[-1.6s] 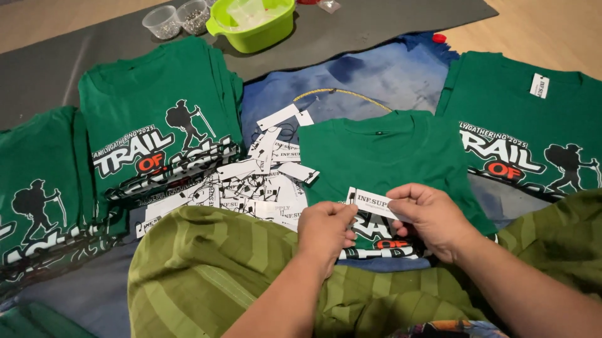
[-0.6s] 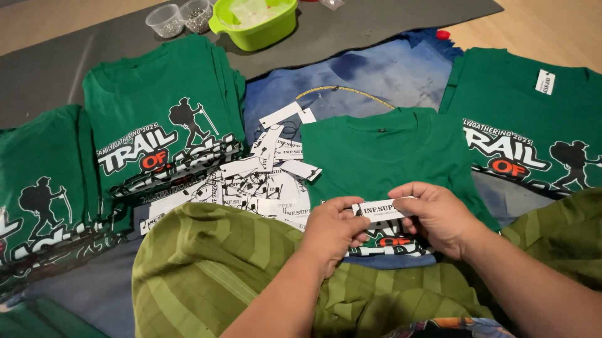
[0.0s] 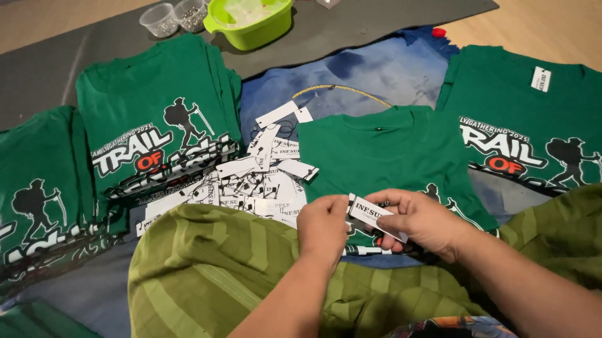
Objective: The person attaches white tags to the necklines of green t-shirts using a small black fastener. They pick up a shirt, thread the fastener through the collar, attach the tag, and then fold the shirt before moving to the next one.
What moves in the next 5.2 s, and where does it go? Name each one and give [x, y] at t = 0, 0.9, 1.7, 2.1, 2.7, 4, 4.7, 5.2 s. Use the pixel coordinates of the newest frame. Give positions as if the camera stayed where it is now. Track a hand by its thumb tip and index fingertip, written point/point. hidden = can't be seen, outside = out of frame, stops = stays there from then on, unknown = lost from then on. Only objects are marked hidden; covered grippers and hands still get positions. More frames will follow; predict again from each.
white hang tag with black string fastener: [377, 218] [379, 226] [444, 187] [464, 200] stops
left hand: [344, 201]/[345, 205] [327, 194]/[332, 197] [339, 203]/[343, 209] [363, 216]/[365, 219] [364, 219]/[359, 225] [381, 249]/[380, 242] [374, 223]/[375, 224] [390, 221]/[380, 210]
right hand: [380, 224]/[367, 206] [389, 228]/[373, 218] [453, 184]/[448, 180] [368, 227]/[341, 192] [368, 223]/[364, 224] [406, 209]/[405, 208] [407, 208]/[406, 209] [406, 202]/[404, 202]

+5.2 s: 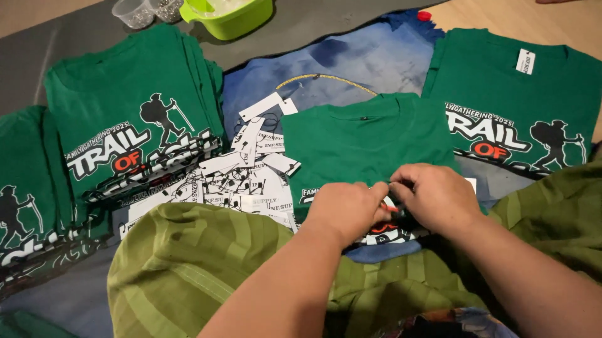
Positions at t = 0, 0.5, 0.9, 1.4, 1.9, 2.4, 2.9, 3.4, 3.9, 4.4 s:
white hang tag with black string fastener: [469, 186] [426, 202] [455, 223] [442, 204] [426, 181] stops
folded green printed t-shirt: [374, 168] [373, 185] [381, 226] [378, 214] [372, 213] stops
left hand: [383, 210]/[373, 199] [391, 230]/[383, 234] [421, 268]/[374, 269] [356, 159]/[359, 157] [361, 159]/[359, 151] [358, 154]/[354, 145] [352, 146]/[361, 147] [370, 161]/[368, 146] [367, 154]/[366, 147] [363, 147]/[363, 147]
right hand: [399, 191]/[397, 190] [418, 184]/[418, 187] [414, 169]/[414, 170] [375, 163]/[373, 163] [376, 160]/[373, 159] [376, 153]/[374, 153] [375, 157]/[374, 156] stops

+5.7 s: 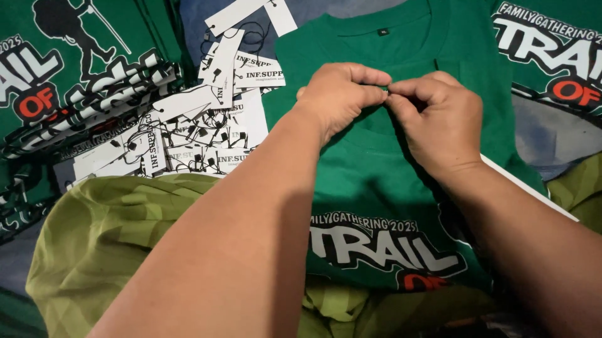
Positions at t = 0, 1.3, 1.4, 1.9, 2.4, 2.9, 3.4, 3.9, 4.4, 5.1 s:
white hang tag with black string fastener: [529, 189] [529, 189] [529, 189] [529, 189] [492, 176] [461, 166] [434, 157] [410, 137] [415, 139] [405, 137]
left hand: [380, 99]/[384, 81] [374, 84]/[381, 79] [373, 83]/[380, 77] [374, 100]/[381, 79] [386, 90]/[378, 91] [368, 80]/[369, 88] [297, 79]/[305, 77] [322, 149]/[326, 151] [350, 151]/[349, 162] [378, 146]/[377, 163]
right hand: [397, 97]/[393, 87] [393, 92]/[403, 63] [392, 94]/[398, 70] [392, 92]/[398, 66] [398, 85]/[400, 75] [393, 92]/[389, 80] [441, 93]/[432, 84] [409, 146]/[421, 124] [402, 127]/[405, 127] [394, 104]/[386, 135]

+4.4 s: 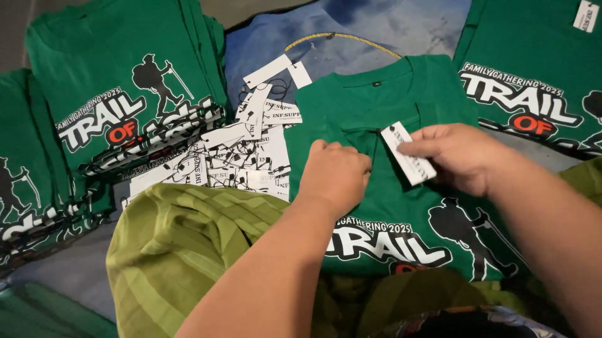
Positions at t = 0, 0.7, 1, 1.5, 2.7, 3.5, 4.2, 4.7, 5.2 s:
white hang tag with black string fastener: [408, 154] [400, 152] [397, 148] [384, 155] [393, 130] [389, 126] [387, 133] stops
left hand: [358, 169]/[357, 179] [381, 164]/[381, 179] [381, 148]/[375, 167] [369, 142]/[377, 150] [365, 169]/[370, 171] [383, 171]/[388, 170] [334, 137]/[336, 106] [319, 129]/[311, 104] [310, 143]/[312, 131]
right hand: [401, 150]/[404, 151] [394, 131]/[388, 156] [396, 136]/[394, 158] [396, 126]/[385, 141] [401, 133]/[401, 136] [397, 133]/[396, 137] [414, 132]/[397, 108] [440, 118]/[418, 84] [443, 122]/[447, 116]

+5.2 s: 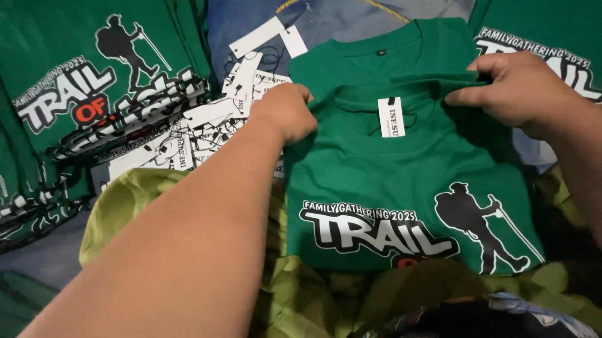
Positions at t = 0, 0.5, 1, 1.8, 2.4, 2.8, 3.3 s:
white hang tag with black string fastener: [391, 117] [391, 121] [399, 116] outside outside stops
folded green printed t-shirt: [404, 180] [406, 183] [416, 182] [544, 22] outside stops
left hand: [305, 127]/[307, 113] [303, 147]/[301, 141] [314, 150]/[321, 128] outside [423, 60]/[416, 33] [427, 179]/[414, 116] [410, 192]/[394, 147]
right hand: [456, 102]/[460, 96] [467, 133]/[454, 128] [478, 149]/[462, 146] outside [499, 80]/[537, 12] [430, 161]/[426, 95] [421, 187]/[402, 143]

